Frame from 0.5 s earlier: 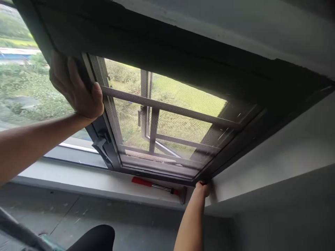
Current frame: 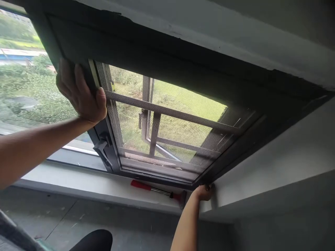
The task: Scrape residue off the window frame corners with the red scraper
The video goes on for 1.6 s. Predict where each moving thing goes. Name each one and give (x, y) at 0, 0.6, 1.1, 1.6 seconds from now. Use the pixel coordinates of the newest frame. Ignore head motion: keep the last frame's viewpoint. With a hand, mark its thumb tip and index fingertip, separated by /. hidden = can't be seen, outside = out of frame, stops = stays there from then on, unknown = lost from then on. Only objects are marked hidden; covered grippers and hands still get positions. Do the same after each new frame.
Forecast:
left hand: (111, 98)/(78, 68) (110, 99)/(86, 90) (106, 95)/(89, 101) (109, 98)/(81, 78)

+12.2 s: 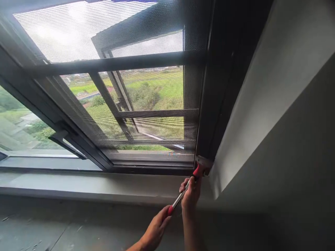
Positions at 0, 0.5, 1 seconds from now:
red-handled metal scraper: (180, 197) (179, 195) (176, 191)
left hand: (172, 216)/(174, 207) (170, 214)/(171, 204) (165, 206)/(168, 196)

